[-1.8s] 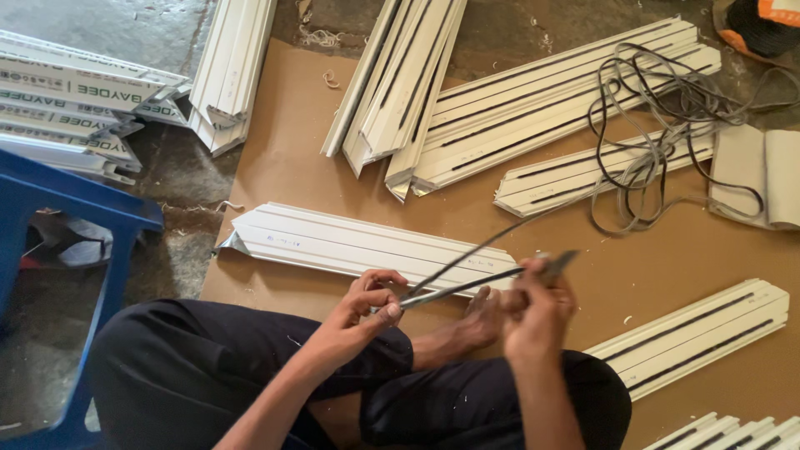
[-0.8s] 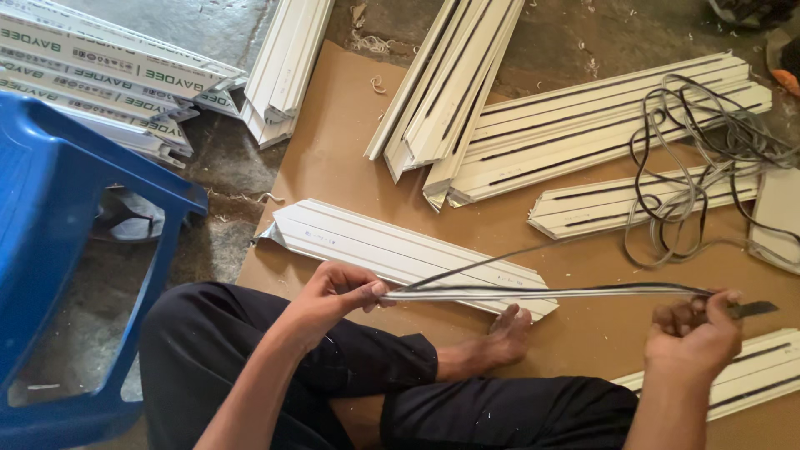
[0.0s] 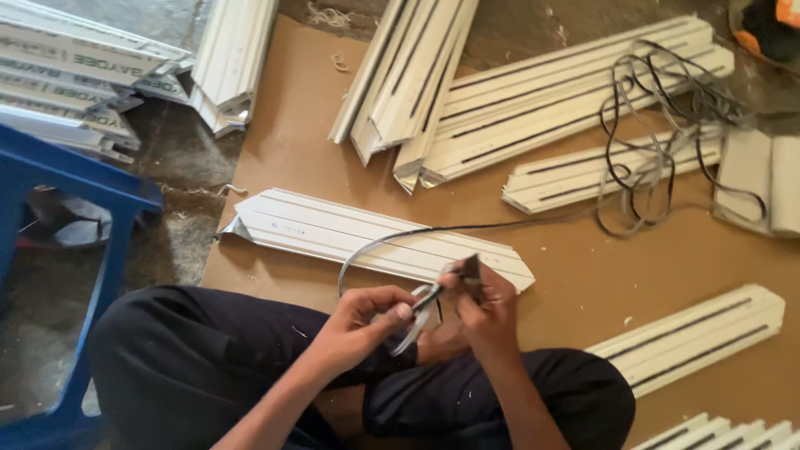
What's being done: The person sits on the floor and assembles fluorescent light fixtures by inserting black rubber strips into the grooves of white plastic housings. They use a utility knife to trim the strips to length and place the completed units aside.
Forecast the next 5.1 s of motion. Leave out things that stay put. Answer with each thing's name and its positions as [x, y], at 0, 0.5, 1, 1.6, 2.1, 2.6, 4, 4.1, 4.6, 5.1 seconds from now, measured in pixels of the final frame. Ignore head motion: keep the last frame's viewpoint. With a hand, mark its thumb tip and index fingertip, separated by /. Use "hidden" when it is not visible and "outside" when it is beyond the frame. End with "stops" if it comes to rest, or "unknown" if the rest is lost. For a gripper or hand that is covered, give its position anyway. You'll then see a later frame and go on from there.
utility knife blade: [470, 271] [443, 293] [530, 248] [665, 257] [690, 268] [698, 273] [708, 258] [693, 249] [491, 266] [404, 307]
short black rubber strip: [429, 297] [418, 318] [440, 273] [497, 269] [505, 277] [504, 275] [508, 271] [501, 269] [456, 286] [456, 286]
left hand: [412, 315]/[423, 311] [413, 311]/[420, 282] [406, 304]/[409, 309] [379, 295]/[391, 292] [371, 309]/[383, 299] [361, 297]/[369, 284] [353, 306]/[362, 296] [358, 301]/[363, 287] [378, 290]/[382, 284] [377, 285]/[383, 285]
right hand: [445, 278]/[447, 273] [422, 299]/[426, 296] [499, 251]/[501, 252] [634, 247]/[632, 251] [670, 252]/[655, 261] [682, 253]/[664, 262] [684, 240]/[676, 247] [662, 236]/[658, 241] [493, 282]/[486, 283] [413, 320]/[412, 320]

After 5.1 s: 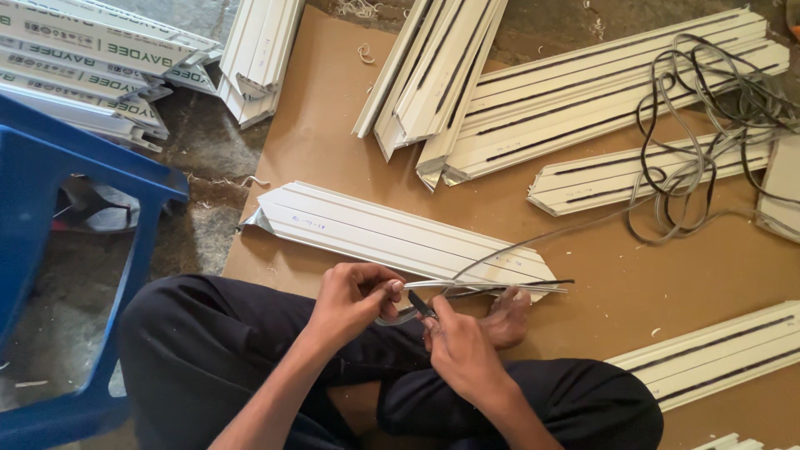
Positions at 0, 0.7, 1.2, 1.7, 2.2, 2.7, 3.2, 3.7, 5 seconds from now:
utility knife blade: [421, 305] [425, 304] [428, 310] [429, 308] [433, 305] [438, 302] [463, 282] [652, 265] [425, 320]
long tangled rubber strip: [560, 231] [562, 228] [564, 228] [566, 227] [580, 233] [586, 234] [591, 238] [580, 236] [565, 233]
short grey-black rubber strip: hidden hidden hidden hidden hidden hidden hidden [423, 330] [397, 324]
left hand: [395, 282]/[401, 282] [411, 296]/[399, 246] [416, 292]/[398, 239] [415, 292]/[404, 243] [425, 301]/[439, 279] [434, 319]/[436, 334] [442, 314]/[430, 316] [388, 292]/[391, 303] [404, 290]/[395, 317]
right hand: [430, 318]/[429, 318] [424, 318]/[428, 310] [422, 316]/[441, 296] [421, 313]/[435, 291] [436, 309]/[432, 290] [442, 307]/[437, 301] [474, 296]/[495, 281] [635, 278]/[648, 281] [397, 340]/[399, 299]

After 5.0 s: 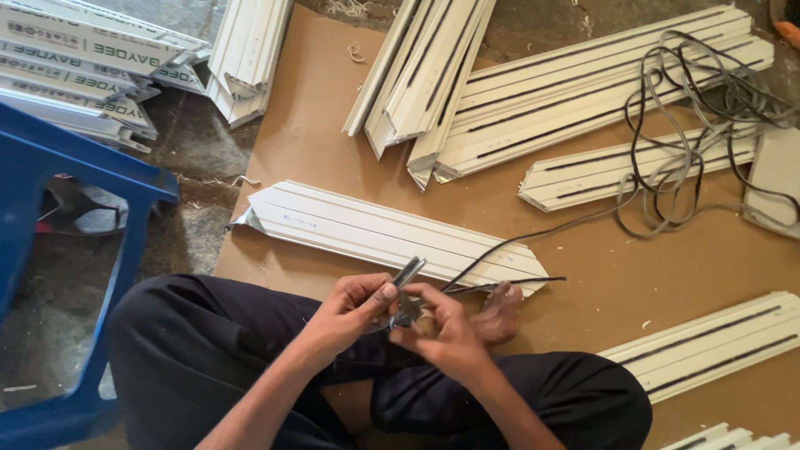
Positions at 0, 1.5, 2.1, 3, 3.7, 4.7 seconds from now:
utility knife blade: [419, 318] [388, 316] [407, 294] [465, 241] [519, 286] [517, 304]
long tangled rubber strip: [556, 229] [520, 219] [530, 220] stops
short grey-black rubber strip: [390, 321] [392, 323] [400, 302] [363, 313] [366, 318] [362, 327]
left hand: [396, 287]/[388, 315] [294, 143]/[226, 104] [382, 263]/[396, 251] [345, 242]/[351, 263] [344, 242]/[351, 261] [366, 256]/[369, 275]
right hand: [391, 337]/[393, 297] [400, 323]/[389, 308] [395, 301]/[395, 291] [469, 252]/[460, 258] [542, 303]/[540, 296] [511, 260]/[520, 237]

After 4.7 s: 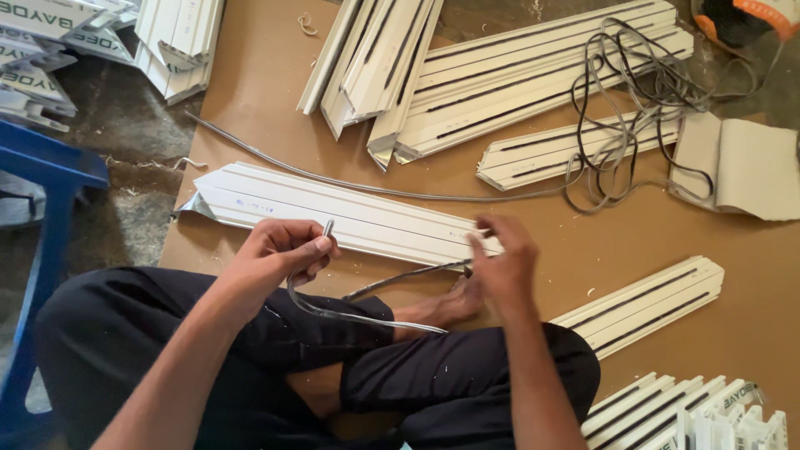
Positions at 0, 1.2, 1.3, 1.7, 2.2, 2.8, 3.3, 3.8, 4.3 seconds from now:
short grey-black rubber strip: [328, 312] [692, 289] outside [625, 225] [559, 302] [572, 301] [601, 298] stops
left hand: [329, 240]/[332, 260] [359, 266]/[362, 211] [366, 269]/[371, 220] [361, 266]/[365, 224] [359, 263]/[363, 232] stops
right hand: [471, 239]/[479, 216] [737, 197]/[725, 164] [742, 198]/[734, 170] [629, 212]/[616, 204] [526, 239]/[517, 231] [514, 240]/[508, 237] [504, 243]/[500, 238] [503, 245]/[503, 242] [498, 245]/[496, 242]

